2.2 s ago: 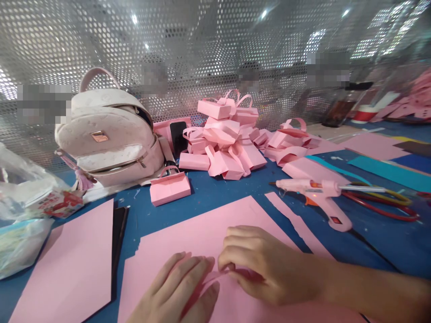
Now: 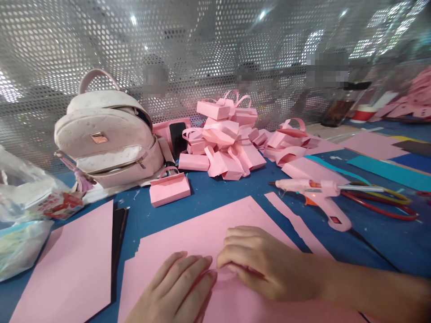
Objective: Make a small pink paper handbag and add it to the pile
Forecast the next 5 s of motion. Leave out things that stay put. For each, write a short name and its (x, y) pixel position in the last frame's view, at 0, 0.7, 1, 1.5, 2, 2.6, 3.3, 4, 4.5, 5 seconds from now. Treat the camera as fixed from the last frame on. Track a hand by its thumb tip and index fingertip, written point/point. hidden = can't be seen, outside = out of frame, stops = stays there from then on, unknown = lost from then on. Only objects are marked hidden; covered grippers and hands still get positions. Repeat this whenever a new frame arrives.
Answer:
small pink paper strip: (217, 273) (224, 273) (226, 276) (222, 274) (220, 267) (224, 270) (241, 282) (243, 284) (242, 284) (243, 277)
left hand: (203, 289)/(214, 274) (201, 293)/(219, 276) (209, 315)/(226, 280) (197, 301)/(225, 274) (198, 303)/(219, 268) (203, 302)/(224, 270) (252, 271)/(239, 288) (245, 260)/(240, 274) (241, 257)/(241, 271) (242, 257)/(239, 272)
right hand: (231, 266)/(219, 274) (222, 276)/(221, 267) (228, 276)/(225, 282) (228, 264)/(221, 277) (221, 275)/(223, 269) (226, 264)/(228, 274) (236, 260)/(245, 283) (243, 265)/(243, 269) (241, 261)/(242, 263) (240, 262)/(241, 259)

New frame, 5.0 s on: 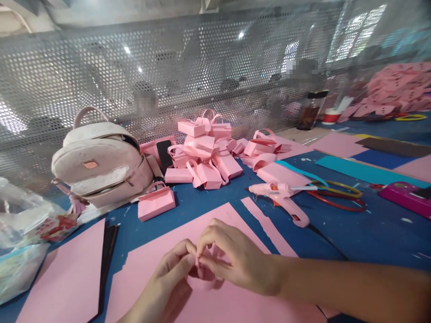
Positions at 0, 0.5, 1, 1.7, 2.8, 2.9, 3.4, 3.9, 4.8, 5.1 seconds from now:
small pink paper strip: (201, 270) (200, 272) (200, 273) (198, 272) (200, 275) (200, 275) (197, 257) (193, 254) (191, 260) (188, 251)
left hand: (200, 253)/(199, 266) (198, 254)/(200, 270) (192, 255)/(196, 269) (195, 256)/(197, 270) (196, 258)/(198, 272) (195, 258)/(198, 272) (188, 252)/(193, 269) (185, 247)/(186, 257) (194, 260)/(187, 234) (189, 248)/(188, 243)
right hand: (201, 259)/(201, 256) (202, 258)/(203, 255) (201, 255)/(204, 251) (199, 262)/(205, 256) (204, 260)/(202, 258) (204, 261)/(202, 259) (204, 247)/(201, 242) (202, 251)/(200, 247) (202, 254)/(195, 250) (196, 259)/(199, 260)

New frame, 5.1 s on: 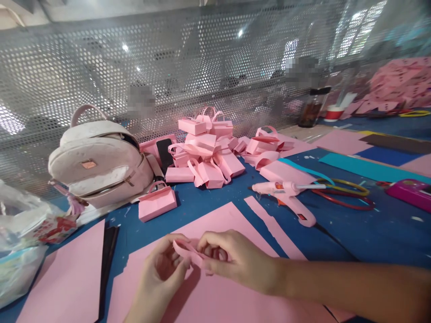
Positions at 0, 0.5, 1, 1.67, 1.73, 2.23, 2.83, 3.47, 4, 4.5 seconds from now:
small pink paper strip: (192, 253) (197, 267) (200, 263) (249, 322) (251, 320) (221, 305) (207, 301) (193, 288) (196, 282) hidden
left hand: (192, 250)/(191, 245) (199, 260)/(197, 273) (194, 249)/(196, 253) (225, 308)/(231, 280) (225, 307)/(238, 287) (193, 273)/(206, 279) outside/(201, 284) outside/(210, 296) outside/(209, 285) unknown
right hand: (200, 262)/(203, 263) (202, 264)/(208, 276) (205, 249)/(217, 264) (270, 309)/outside (269, 306)/outside (327, 216)/(319, 213) (285, 210)/(284, 207) (281, 208)/(293, 214) (281, 210)/(285, 211) (283, 208)/(279, 208)

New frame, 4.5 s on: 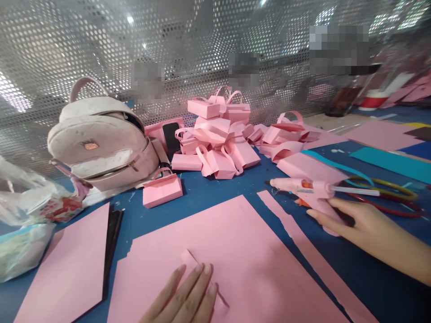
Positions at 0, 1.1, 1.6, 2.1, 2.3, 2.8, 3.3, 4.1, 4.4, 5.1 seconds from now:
small pink paper strip: hidden hidden hidden (206, 273) (203, 266) (206, 285) stops
pink hot glue gun: (311, 192) (311, 194) (313, 195) (313, 194) (313, 194) (318, 192) (311, 233) (196, 246) (191, 246) (196, 249)
right hand: (309, 209)/(301, 208) (310, 212)/(299, 201) (310, 216)/(310, 206) (307, 213)/(301, 202) (307, 213)/(302, 205) (313, 206)/(305, 206) (303, 240)/(322, 259) (197, 251)/(219, 270) (199, 251)/(225, 276) (201, 253)/(211, 268)

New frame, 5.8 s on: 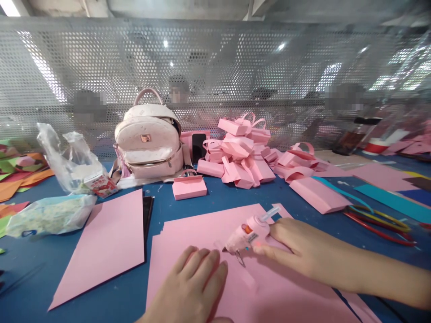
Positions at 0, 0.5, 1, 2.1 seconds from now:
pink hot glue gun: (252, 233) (258, 240) (261, 244) (276, 257)
right hand: (254, 240)/(271, 257) (260, 247)/(274, 260) (264, 250)/(285, 271) (282, 267)/(304, 286)

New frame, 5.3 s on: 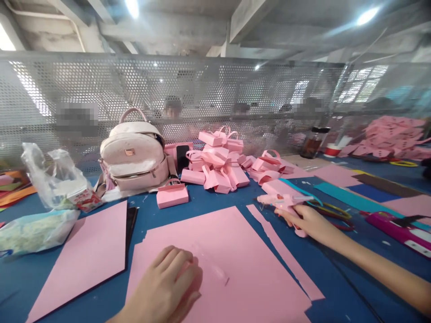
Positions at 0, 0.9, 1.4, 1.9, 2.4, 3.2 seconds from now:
left hand: (195, 284)/(201, 274) (229, 271)/(226, 278) (216, 288)/(222, 279) (217, 282)/(222, 273) (220, 282)/(224, 267) (219, 278)/(221, 269)
right hand: (274, 209)/(288, 223) (316, 251)/(325, 258) (246, 272)/(246, 279) (237, 256)/(239, 267) (232, 259)/(235, 260) (232, 259)/(234, 263)

